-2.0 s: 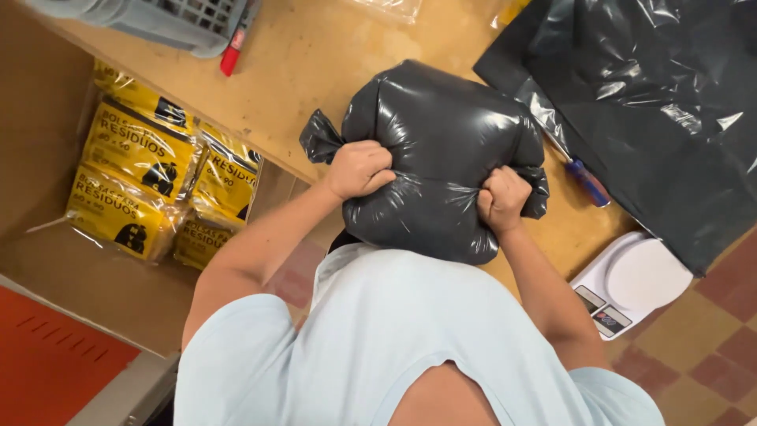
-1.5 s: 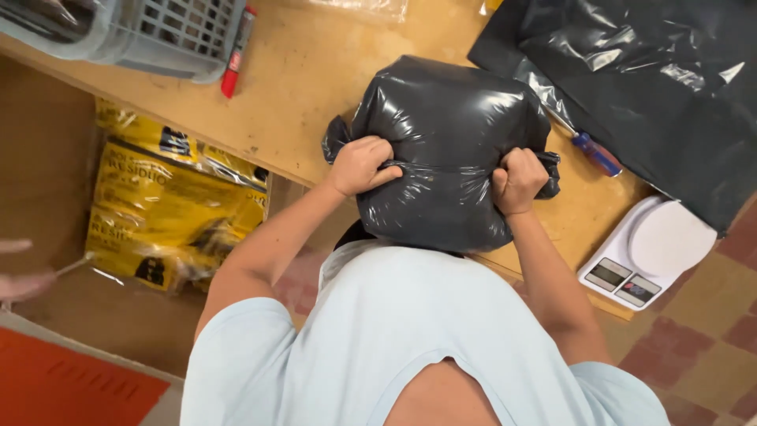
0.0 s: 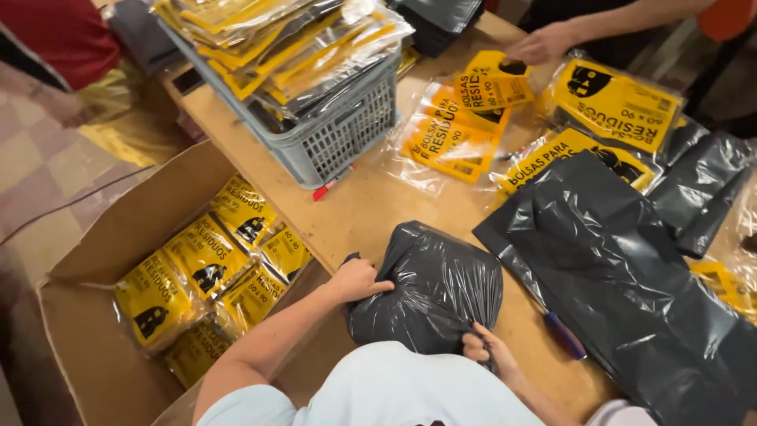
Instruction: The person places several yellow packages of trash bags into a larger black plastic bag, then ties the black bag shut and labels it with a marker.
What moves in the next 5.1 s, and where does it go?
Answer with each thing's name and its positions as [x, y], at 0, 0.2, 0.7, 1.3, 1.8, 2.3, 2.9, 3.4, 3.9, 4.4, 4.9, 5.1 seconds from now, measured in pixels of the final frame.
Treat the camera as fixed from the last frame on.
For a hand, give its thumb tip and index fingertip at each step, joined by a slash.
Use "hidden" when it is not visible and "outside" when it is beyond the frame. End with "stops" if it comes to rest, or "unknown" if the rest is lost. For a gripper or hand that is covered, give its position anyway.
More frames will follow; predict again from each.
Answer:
filled black plastic bag: [428, 290] [418, 290] [411, 289] [402, 261] [399, 258] [413, 257] [415, 255] [418, 258] stops
left hand: [394, 284]/[362, 288] [385, 295]/[354, 297] [439, 334]/[429, 333] [441, 308]/[433, 306] [429, 299]/[425, 300] [411, 283]/[398, 292] [409, 238]/[401, 239] [409, 252]/[427, 248] [409, 257]/[417, 255] [405, 260]/[402, 264] [402, 250]/[404, 247] [403, 242]/[398, 246]
right hand: [474, 322]/[484, 346] [473, 305]/[484, 317] [400, 220]/[415, 241] [361, 234]/[380, 247] [385, 220]/[393, 236] [401, 249]/[410, 264] [412, 266]/[420, 270] [418, 260]/[421, 269] [416, 260]/[417, 265] [411, 259]/[415, 265] stops

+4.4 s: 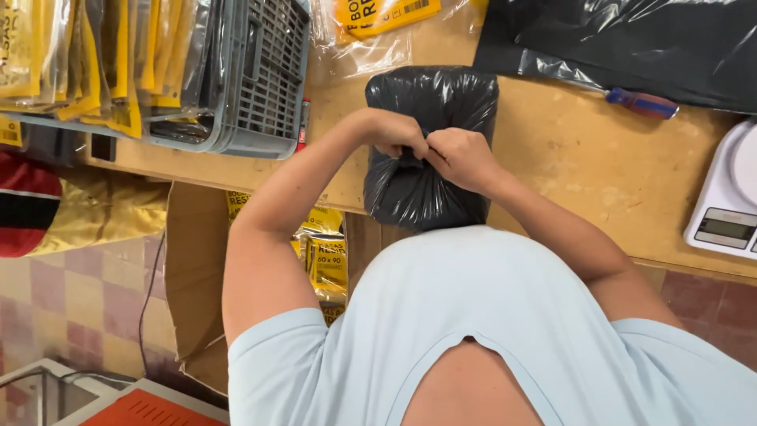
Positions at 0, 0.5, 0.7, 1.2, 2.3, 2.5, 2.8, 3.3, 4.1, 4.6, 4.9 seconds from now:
left hand: [419, 152]/[419, 157] [408, 146]/[408, 142] [403, 138]/[401, 145] [414, 169]/[398, 164] [402, 176]/[390, 192] [405, 178]/[393, 194] [410, 187]/[398, 197] [424, 150]/[416, 154] [413, 157]/[433, 143] [413, 151]/[416, 151] [410, 162]/[413, 151]
right hand: [423, 149]/[431, 150] [421, 150]/[433, 154] [420, 149]/[430, 153] [423, 147]/[428, 149] [439, 138]/[461, 129] [441, 138]/[461, 127] [439, 133]/[465, 129] [424, 150]/[423, 148] [426, 155]/[435, 158] [424, 156]/[430, 152] [420, 157]/[426, 153]

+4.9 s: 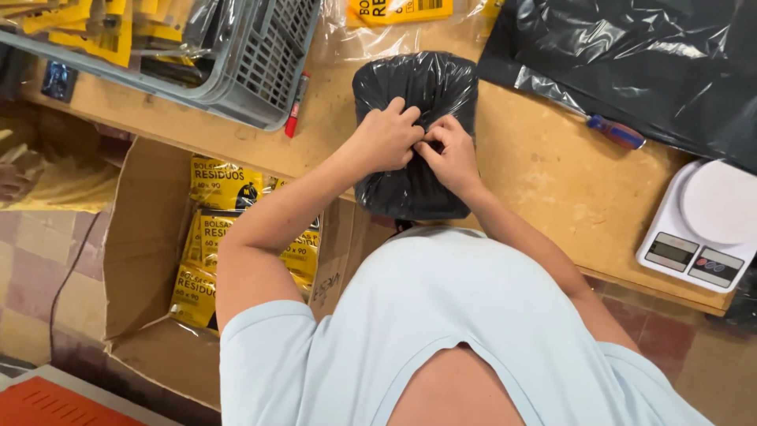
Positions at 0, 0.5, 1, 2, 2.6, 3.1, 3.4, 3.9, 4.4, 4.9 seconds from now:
filled black plastic bag: [415, 135] [416, 135] [417, 135] [408, 100] [405, 116] [405, 116] [405, 116] [402, 117] [394, 119] [385, 117]
gray and red marker: [297, 104] [297, 104] [297, 104] [297, 104] [386, 184] [449, 265] [492, 277] [402, 222] [383, 216] [453, 192]
red marker cap: [291, 127] [291, 127] [291, 127] [291, 127] [349, 193] [412, 274] [411, 229] [411, 153] [405, 151] [379, 159]
left hand: [405, 151]/[410, 140] [403, 117]/[400, 125] [378, 106]/[383, 115] [333, 119]/[329, 101] [363, 205]/[359, 189] [427, 282]/[407, 282] [427, 282]/[407, 294] [414, 159]/[425, 144] [409, 152]/[409, 168] [388, 160]/[384, 179]
right hand: [417, 146]/[423, 143] [418, 143]/[427, 154] [435, 164]/[450, 175] [451, 125]/[469, 105] [407, 223]/[402, 193] [432, 264]/[433, 264] [495, 265]/[495, 258] [397, 213]/[392, 203] [378, 205]/[377, 196] [432, 189]/[427, 179]

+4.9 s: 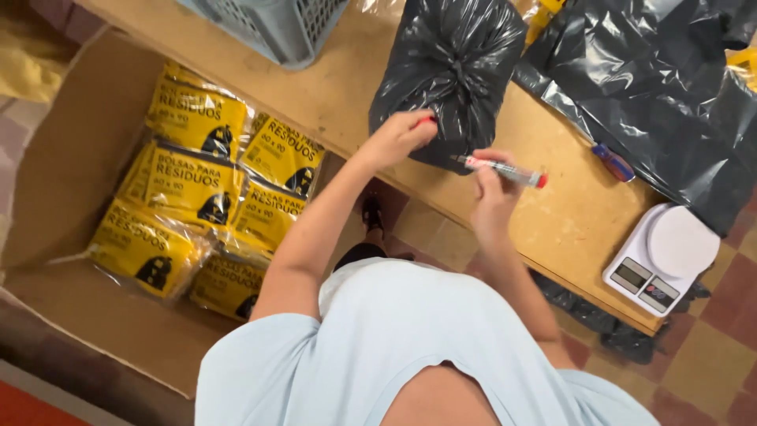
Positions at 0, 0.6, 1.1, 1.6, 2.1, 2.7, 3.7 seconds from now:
gray and red marker: [503, 170] [460, 104] [408, 84] [357, 46] [372, 21] [375, 37] [375, 37]
red marker cap: [426, 122] [406, 132] [375, 109] hidden hidden [357, 69] hidden
left hand: [438, 125]/[427, 143] [414, 118]/[400, 138] [377, 91]/[367, 118] [342, 65]/[335, 80] [391, 66]/[375, 32] [449, 29]/[428, 49] [443, 85]/[449, 70]
right hand: [477, 164]/[475, 153] [430, 114]/[430, 107] [386, 91]/[386, 96] [466, 85]/[471, 75] [460, 94]/[477, 77] [453, 97]/[465, 113] [484, 154]/[464, 151]

